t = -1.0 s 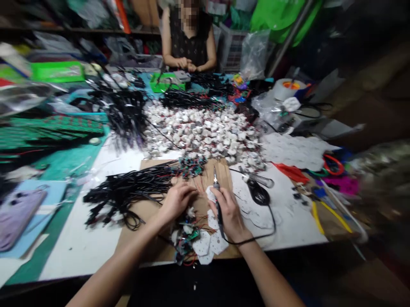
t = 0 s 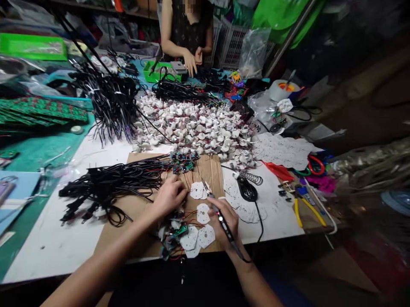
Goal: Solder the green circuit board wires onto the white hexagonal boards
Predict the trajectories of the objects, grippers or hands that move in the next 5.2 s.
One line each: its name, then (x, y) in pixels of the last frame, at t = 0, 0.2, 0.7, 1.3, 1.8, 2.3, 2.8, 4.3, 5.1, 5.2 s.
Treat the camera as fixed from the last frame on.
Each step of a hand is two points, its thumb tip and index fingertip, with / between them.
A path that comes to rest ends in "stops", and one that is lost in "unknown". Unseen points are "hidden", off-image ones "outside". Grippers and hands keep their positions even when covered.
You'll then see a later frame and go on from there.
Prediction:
left hand: (186, 188)/(183, 193) (185, 186)/(182, 191) (184, 187)/(182, 191) (185, 187)/(182, 191) (183, 191)/(180, 197) (185, 191)/(183, 195) (182, 188)/(182, 191) (183, 189)/(183, 192) (132, 128)/(129, 133) (133, 132)/(132, 136)
right hand: (210, 209)/(207, 198) (213, 210)/(209, 200) (208, 209)/(202, 201) (205, 210)/(198, 202) (214, 212)/(209, 203) (211, 212)/(206, 203) (206, 212)/(201, 204) (210, 212)/(205, 203) stops

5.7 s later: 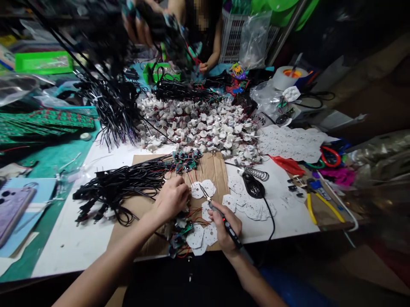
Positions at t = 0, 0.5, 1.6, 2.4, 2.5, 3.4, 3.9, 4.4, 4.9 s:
soldering iron: (224, 220) (222, 223) (219, 222) (220, 222) (220, 222) (220, 223) (230, 227) (245, 230) (253, 228)
white hexagonal board: (197, 190) (197, 190) (197, 190) (197, 190) (197, 190) (197, 190) (195, 204) stops
left hand: (188, 189)/(187, 194) (186, 191)/(185, 194) (184, 191)/(184, 195) (186, 189)/(183, 195) (186, 189)/(184, 194) (186, 189)/(184, 194) (188, 205)/(185, 208) (193, 208)/(185, 214) (185, 188)/(184, 192)
right hand: (216, 210)/(211, 202) (213, 213)/(208, 204) (207, 210)/(202, 203) (209, 210)/(204, 203) (209, 210)/(203, 202) (209, 210)/(204, 203) (218, 213)/(212, 205) (233, 212)/(227, 204) (243, 211)/(238, 202)

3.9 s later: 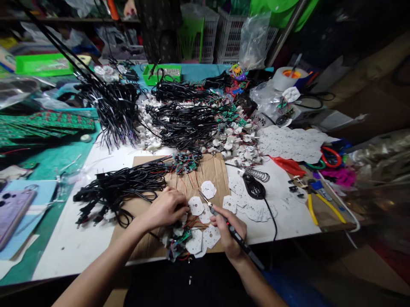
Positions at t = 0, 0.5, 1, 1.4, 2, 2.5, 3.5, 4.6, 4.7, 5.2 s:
soldering iron: (231, 229) (246, 232) (254, 229) (250, 229) (249, 228) (247, 226) (266, 229) (273, 230) (274, 232) (240, 229)
green circuit board with wires and black cable: (173, 213) (170, 214) (168, 211) (166, 209) (166, 209) (166, 209) (166, 209) (166, 209) (166, 209) hidden
green circuit board with wires and black cable: hidden hidden hidden (176, 162) (175, 157) (175, 158) (172, 178) (181, 181) (181, 181) hidden
left hand: (188, 206)/(186, 210) (193, 209)/(186, 216) (185, 190)/(185, 194) (163, 169)/(163, 169) (158, 157)/(157, 155) (158, 161)/(156, 161) (175, 174)/(178, 175) (198, 182)/(193, 184) (198, 182)/(192, 184) (198, 185)/(194, 189)
right hand: (219, 215)/(212, 206) (234, 214)/(228, 206) (244, 213)/(238, 204) (241, 213)/(235, 205) (239, 212)/(233, 205) (237, 212)/(231, 205) (254, 213)/(249, 204) (264, 207)/(260, 199) (263, 207)/(259, 199) (232, 214)/(227, 205)

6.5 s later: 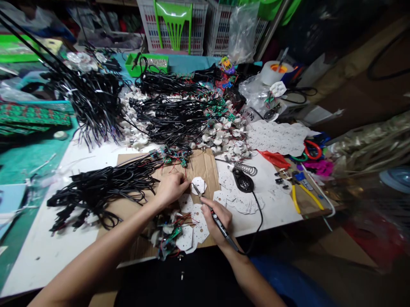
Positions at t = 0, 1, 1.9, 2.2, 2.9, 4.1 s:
soldering iron: (216, 219) (221, 218) (217, 219) (222, 217) stops
left hand: (187, 180)/(184, 185) (186, 184)/(186, 186) (185, 184)/(186, 186) (185, 184)/(185, 186) (140, 145)/(134, 145) (159, 162)/(159, 165)
right hand: (206, 206)/(200, 199) (211, 206)/(206, 198) (207, 207)/(202, 200) (212, 206)/(207, 199) stops

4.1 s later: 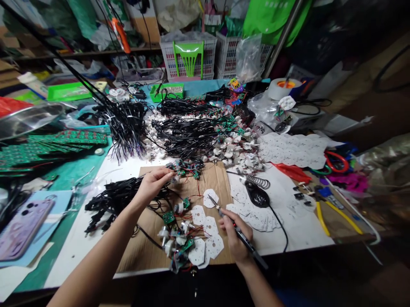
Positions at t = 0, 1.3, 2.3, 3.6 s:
left hand: (175, 173)/(175, 176) (203, 193)/(201, 197) (204, 194)/(201, 198) (205, 196)/(203, 199)

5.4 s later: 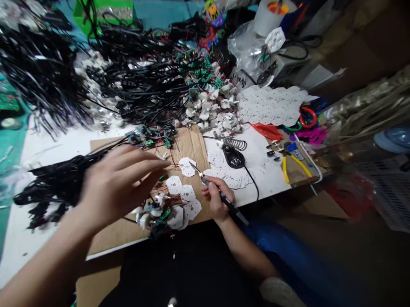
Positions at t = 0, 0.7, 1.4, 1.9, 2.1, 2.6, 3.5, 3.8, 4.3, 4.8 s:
soldering iron: (219, 194) (218, 197) (214, 196) (212, 196) (211, 197) (215, 197) (207, 204) (213, 197) (218, 195) (218, 195)
right hand: (210, 183)/(204, 177) (209, 186)/(202, 181) (203, 184)/(198, 179) (202, 185)/(196, 180) (200, 187)/(195, 182) (206, 186)/(199, 181) (196, 192)/(189, 186) (203, 187)/(197, 182) (209, 185)/(203, 180) (208, 184)/(202, 179)

